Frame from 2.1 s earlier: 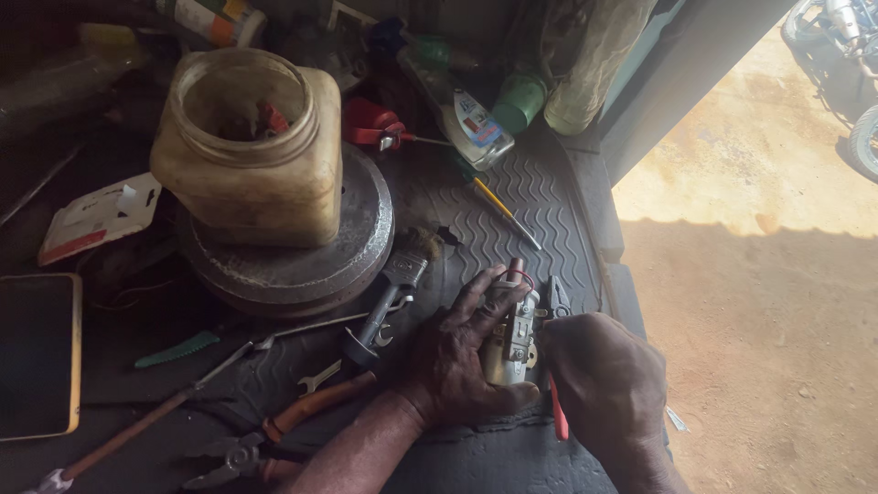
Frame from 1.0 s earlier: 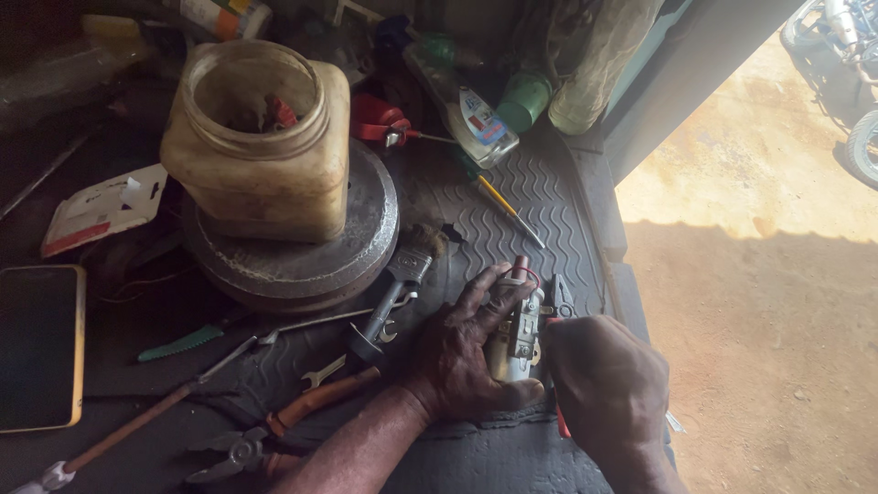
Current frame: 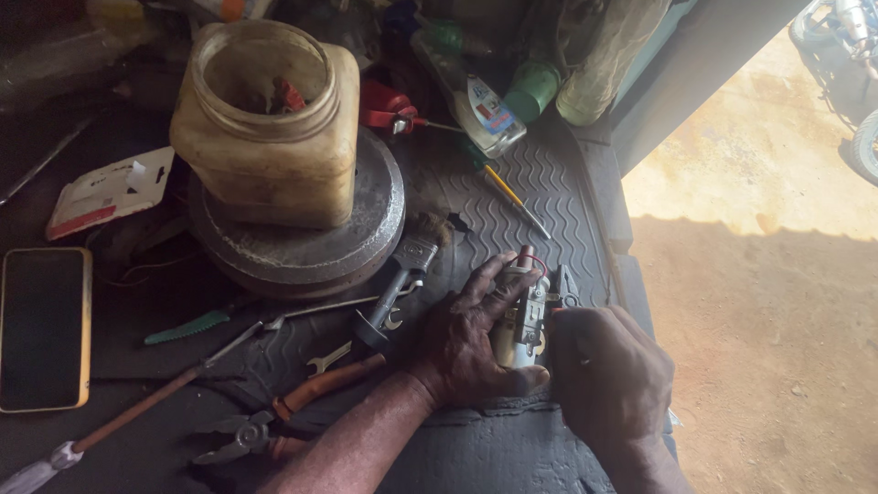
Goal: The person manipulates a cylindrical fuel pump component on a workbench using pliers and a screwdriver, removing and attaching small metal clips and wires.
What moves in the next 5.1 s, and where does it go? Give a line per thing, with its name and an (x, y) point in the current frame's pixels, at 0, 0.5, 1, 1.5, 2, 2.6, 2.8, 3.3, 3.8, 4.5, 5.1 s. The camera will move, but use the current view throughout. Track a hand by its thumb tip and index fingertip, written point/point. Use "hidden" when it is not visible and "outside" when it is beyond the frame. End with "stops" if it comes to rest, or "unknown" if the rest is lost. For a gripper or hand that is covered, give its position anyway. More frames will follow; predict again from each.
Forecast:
small dark flat scraping strip: (546, 325) (544, 338) (536, 343) (534, 338) (533, 338) (534, 326) (535, 328) (533, 325) stops
right hand: (554, 331)/(555, 330) (548, 333)/(553, 329) (546, 329)/(555, 328) (542, 333)/(550, 325) (543, 333)/(548, 325) (550, 324)/(551, 314) stops

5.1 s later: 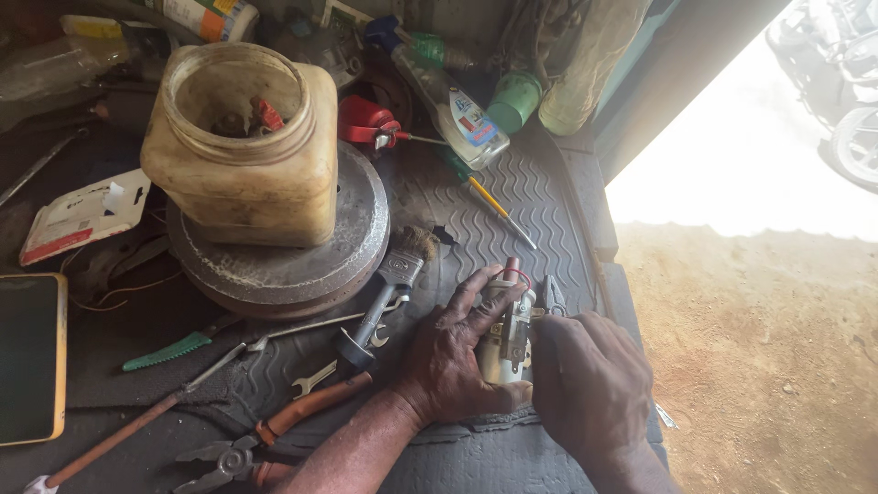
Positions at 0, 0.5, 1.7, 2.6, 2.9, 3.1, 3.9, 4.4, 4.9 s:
silver cylindrical fuel pump component: (506, 332) (504, 332) (486, 335) (490, 336) (522, 342) (504, 335) (514, 344) (517, 334) (512, 332)
small dark flat scraping strip: (525, 332) (525, 326) (550, 362) (572, 386) (545, 373) (547, 371) (540, 364) (535, 348) (535, 347)
left hand: (519, 396)/(523, 285) (523, 390)/(522, 284) (519, 404)/(469, 309) (492, 344)/(480, 318) (526, 371)/(525, 338) (500, 350)/(491, 320) (506, 361)/(493, 337) (513, 358)/(504, 332) (506, 359)/(498, 333)
right hand: (537, 330)/(540, 323) (533, 327)/(537, 318) (554, 377)/(556, 368) (576, 400)/(572, 382) (550, 390)/(551, 375) (551, 389)/(554, 376) (544, 378)/(557, 366) (545, 367)/(555, 351) (542, 357)/(548, 352)

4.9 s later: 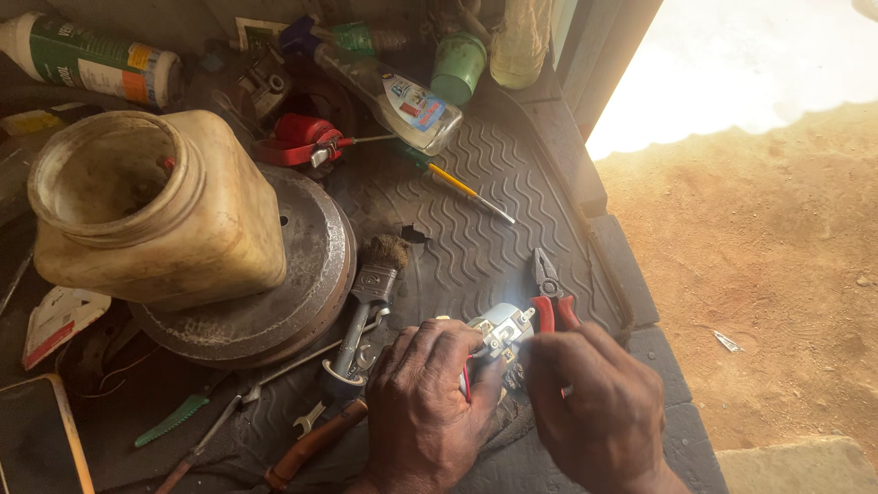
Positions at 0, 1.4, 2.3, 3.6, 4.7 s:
silver cylindrical fuel pump component: (494, 333) (493, 337) (470, 266) (475, 261) (479, 261)
small dark flat scraping strip: (520, 346) (516, 347) (499, 273) (498, 259) (502, 259)
left hand: (494, 363)/(477, 339) (491, 360)/(478, 343) (473, 273)/(454, 261) (475, 274)/(464, 260) (477, 276)/(464, 261)
right hand: (531, 353)/(534, 349) (529, 356)/(536, 349) (507, 283)/(510, 279) (513, 269)/(518, 262) (515, 272)/(519, 264)

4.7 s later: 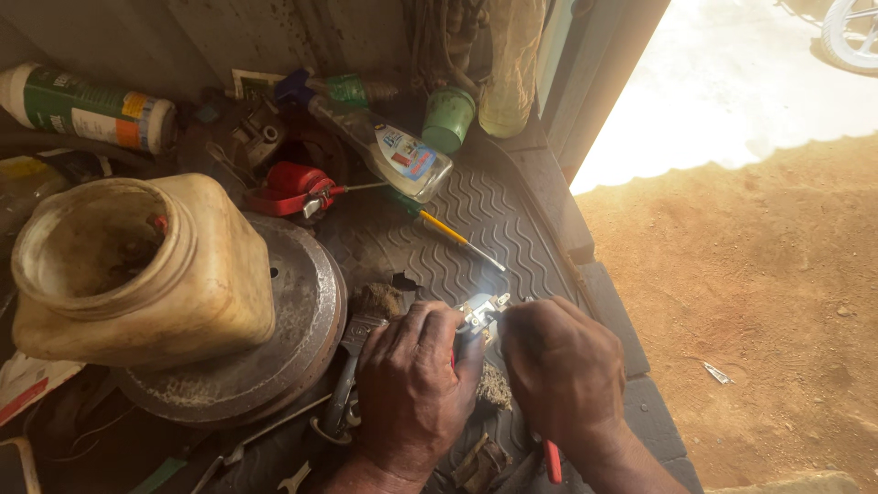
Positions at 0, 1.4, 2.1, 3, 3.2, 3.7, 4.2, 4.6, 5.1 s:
silver cylindrical fuel pump component: (473, 320) (474, 318) (500, 342) (518, 369) stops
small dark flat scraping strip: (495, 317) (492, 313) (573, 357) (579, 405) (576, 412) (570, 401) (566, 407) (568, 401) (562, 406)
left hand: (471, 335)/(458, 321) (471, 337)/(462, 320) (509, 389)/(512, 354) (537, 439)/(542, 409) (535, 446)/(541, 413) (535, 452)/(537, 413) (537, 450)/(535, 419) stops
right hand: (509, 331)/(513, 323) (505, 318)/(512, 320) (590, 373)/(590, 353) (589, 421)/(595, 412) (584, 421)/(592, 417) (585, 416)/(588, 411) (578, 412)/(579, 410) stops

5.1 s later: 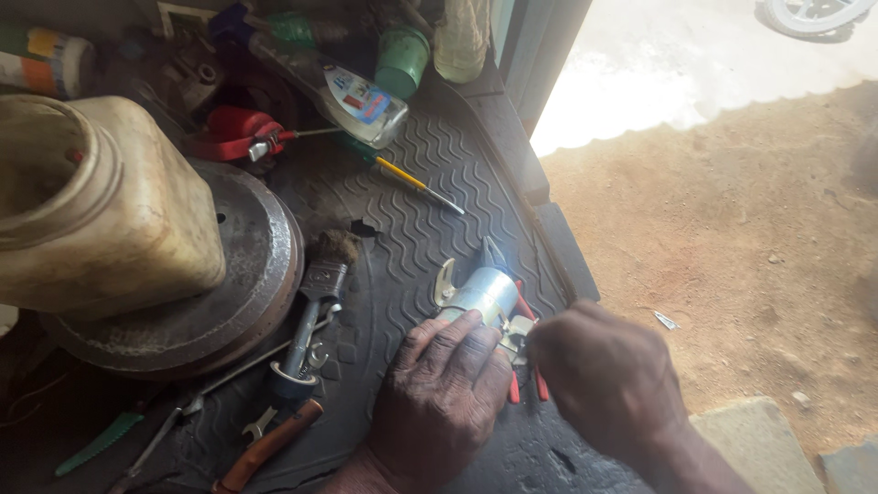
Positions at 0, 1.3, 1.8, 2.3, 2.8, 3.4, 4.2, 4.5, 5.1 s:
silver cylindrical fuel pump component: (477, 307) (429, 286) (424, 297) (419, 295) (420, 291) (420, 287) (417, 292) (417, 288) (406, 297)
red-handled pliers: (519, 298) (486, 303) (477, 293) stops
small dark flat scraping strip: (521, 340) (489, 339) (492, 307) (479, 298) (476, 309) (478, 295) (469, 303) (464, 297) (457, 310)
left hand: (500, 382)/(499, 352) (452, 332)/(441, 276) (466, 393)/(414, 291) (457, 373)/(397, 277) (456, 371)/(400, 273) (452, 365)/(400, 268) (449, 371)/(400, 273) (446, 369)/(400, 273) (437, 370)/(385, 274)
right hand: (539, 341)/(537, 345) (492, 346)/(501, 337) (511, 317)/(509, 307) (492, 309)/(487, 297) (485, 316)/(484, 306) (495, 300)/(493, 293) (482, 308)/(480, 301) (478, 304)/(479, 301) (467, 307)/(466, 301)

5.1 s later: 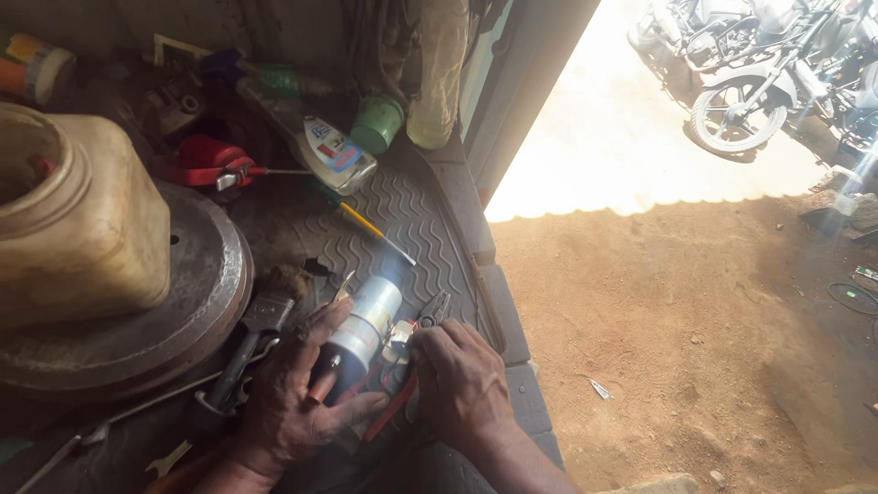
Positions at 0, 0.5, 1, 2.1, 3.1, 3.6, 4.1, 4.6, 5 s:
small dark flat scraping strip: (407, 346) (416, 343) (416, 338) (421, 331) (486, 321) (427, 340) (421, 342) stops
left hand: (381, 403)/(344, 305) (394, 400)/(359, 302) (390, 406)/(358, 308) (396, 402)/(357, 302) stops
right hand: (417, 344)/(417, 338) (430, 346)/(429, 342) (432, 346)/(429, 340) (434, 338)/(434, 334) (494, 335)/(488, 324) (439, 338)/(439, 330) (430, 339)/(434, 331) (430, 338)/(431, 333) (434, 348)/(430, 341)

